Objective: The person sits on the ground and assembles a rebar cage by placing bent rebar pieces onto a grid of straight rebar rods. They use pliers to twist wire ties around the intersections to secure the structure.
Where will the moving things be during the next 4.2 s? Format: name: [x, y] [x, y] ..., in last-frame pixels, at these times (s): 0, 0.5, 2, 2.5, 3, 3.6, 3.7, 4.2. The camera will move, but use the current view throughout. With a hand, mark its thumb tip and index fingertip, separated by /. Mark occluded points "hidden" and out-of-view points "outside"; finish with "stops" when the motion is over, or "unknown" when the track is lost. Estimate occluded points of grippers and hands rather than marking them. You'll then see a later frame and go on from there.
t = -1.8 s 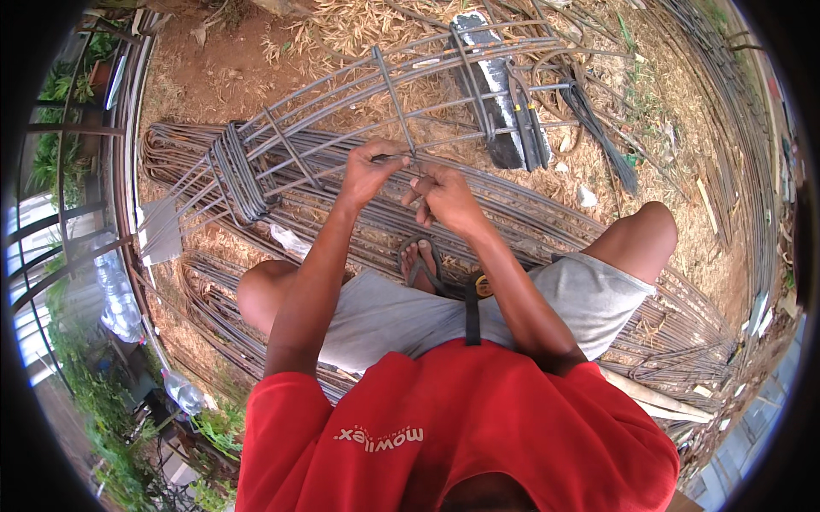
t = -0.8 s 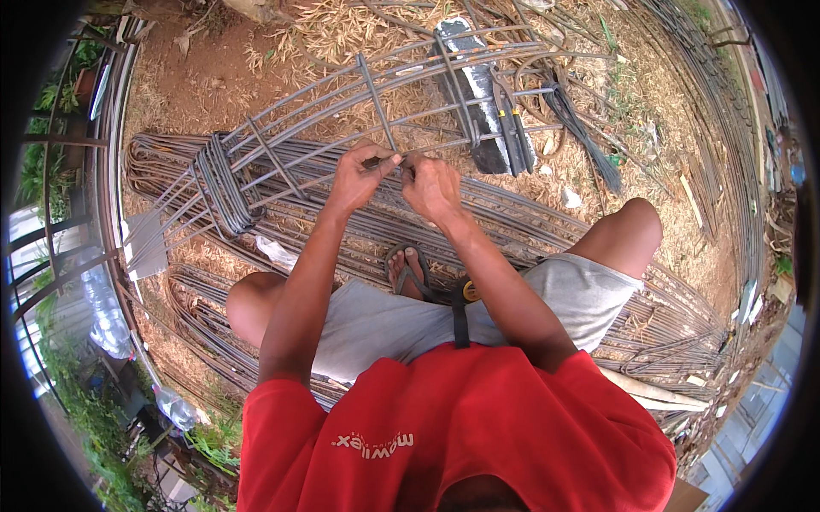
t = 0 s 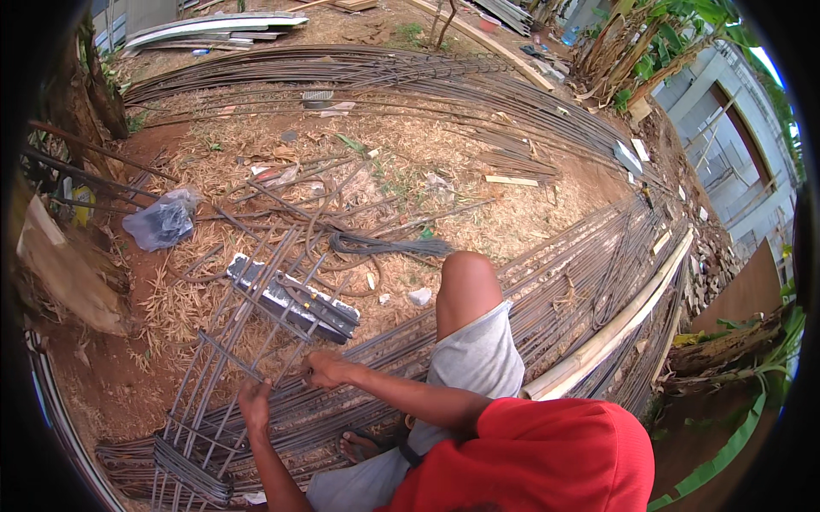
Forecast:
pliers with black and yellow handles: [320, 307] [320, 307] [321, 392] [319, 395] [319, 406] [322, 395] [319, 396] [321, 403]
left hand: [266, 381]/[264, 385] [265, 381]/[263, 389] [270, 366]/[274, 374] [262, 361]/[276, 371] stops
right hand: [309, 380]/[310, 381] [319, 302]/[321, 276] [324, 397]/[323, 393] [315, 402]/[323, 392] [311, 420]/[317, 416] [313, 400]/[320, 390] [309, 401]/[322, 396] [318, 412]/[321, 407]

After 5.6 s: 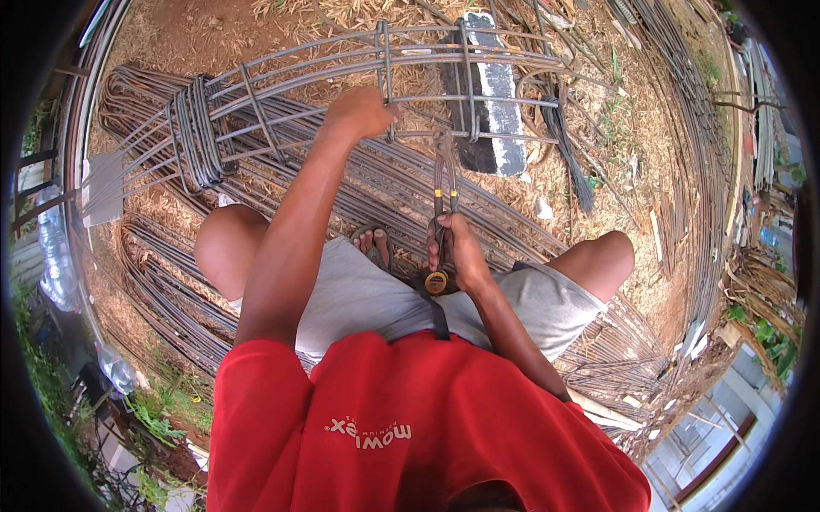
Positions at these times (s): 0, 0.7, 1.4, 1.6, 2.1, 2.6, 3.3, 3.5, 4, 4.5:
pliers with black and yellow handles: [446, 192] [489, 151] [519, 116] stops
thin tie wire: hidden hidden [488, 141] [487, 146] [535, 172] [542, 148] [547, 145] [508, 141] [584, 157] [648, 178]
left hand: [410, 104]/[378, 114] [477, 129]/[470, 123] [505, 95]/[506, 85] [497, 78]/[482, 63] [596, 110]/[569, 75] [593, 99]/[558, 60] [565, 66]/[547, 54] [543, 68]/[523, 57] [252, 374]/[245, 358] [308, 391]/[294, 358]
right hand: [443, 215]/[431, 232] [471, 179]/[494, 191] [492, 167]/[471, 152] [507, 160]/[477, 161] [535, 190]/[506, 190] [556, 153]/[535, 152] [575, 191]/[555, 185] [512, 170]/[504, 167] [637, 142]/[616, 124] [715, 184]/[711, 177]

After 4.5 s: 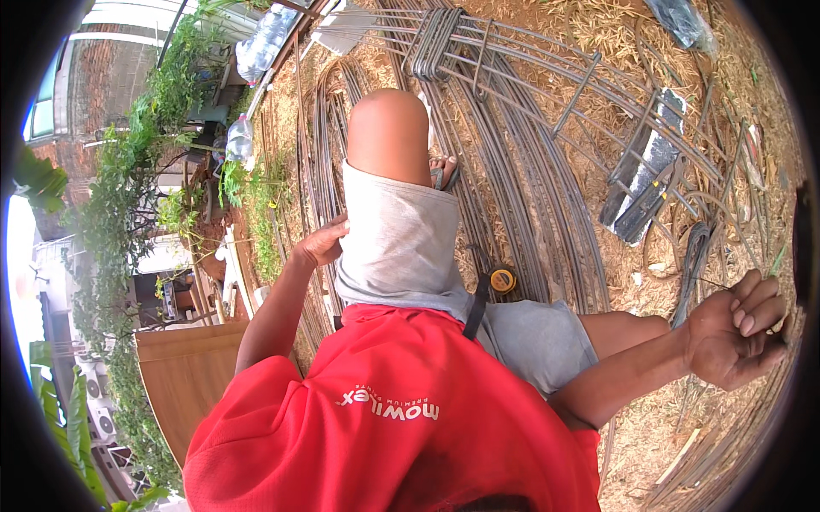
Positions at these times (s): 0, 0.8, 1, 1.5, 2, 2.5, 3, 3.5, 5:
thin tie wire: [717, 284] hidden hidden hidden hidden hidden hidden hidden [479, 134]
rectangular bent rebar stirrup: [482, 58] [482, 58] [482, 58] [482, 58] [490, 58] [528, 76] [521, 69] [518, 66] [513, 60]
left hand: [348, 224]/[364, 212] [354, 191]/[368, 207] [358, 197]/[363, 203] [432, 69]/[433, 69] [484, 90]/[485, 94] [497, 102]/[506, 103] [496, 107]/[505, 106] [496, 102]/[504, 99] [485, 87]/[494, 81]
right hand: [775, 354]/[776, 326] [643, 161]/[637, 144] [622, 153]/[619, 143] [588, 146]/[589, 145] [598, 152]/[600, 159] [602, 153]/[602, 159] [603, 154]/[604, 158] [599, 149]/[594, 149] [480, 160]/[485, 155]

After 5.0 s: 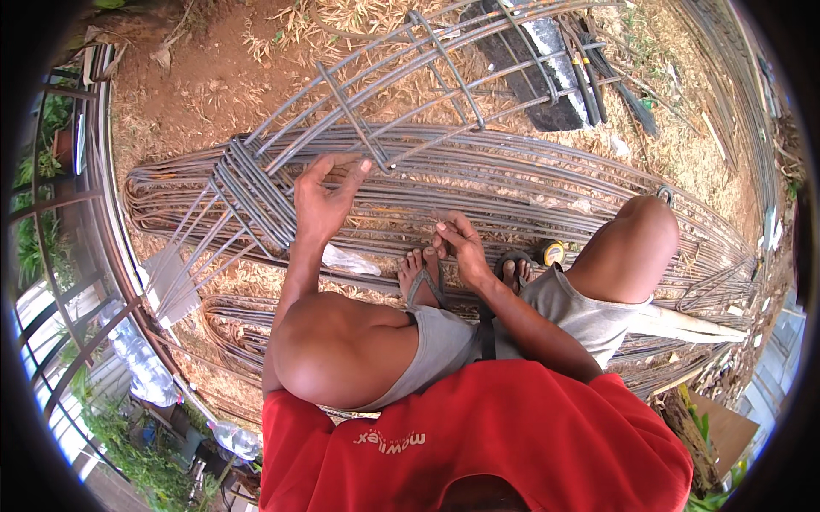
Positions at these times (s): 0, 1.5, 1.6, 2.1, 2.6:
thin tie wire: [404, 209] [404, 198] [403, 198] [390, 175] [384, 171]
left hand: [369, 171]/[363, 155] [378, 162]/[375, 144] stops
right hand: [439, 225]/[432, 215] [424, 220]/[418, 209] [422, 219]/[416, 208] [402, 184]/[397, 180] [387, 177]/[395, 179]

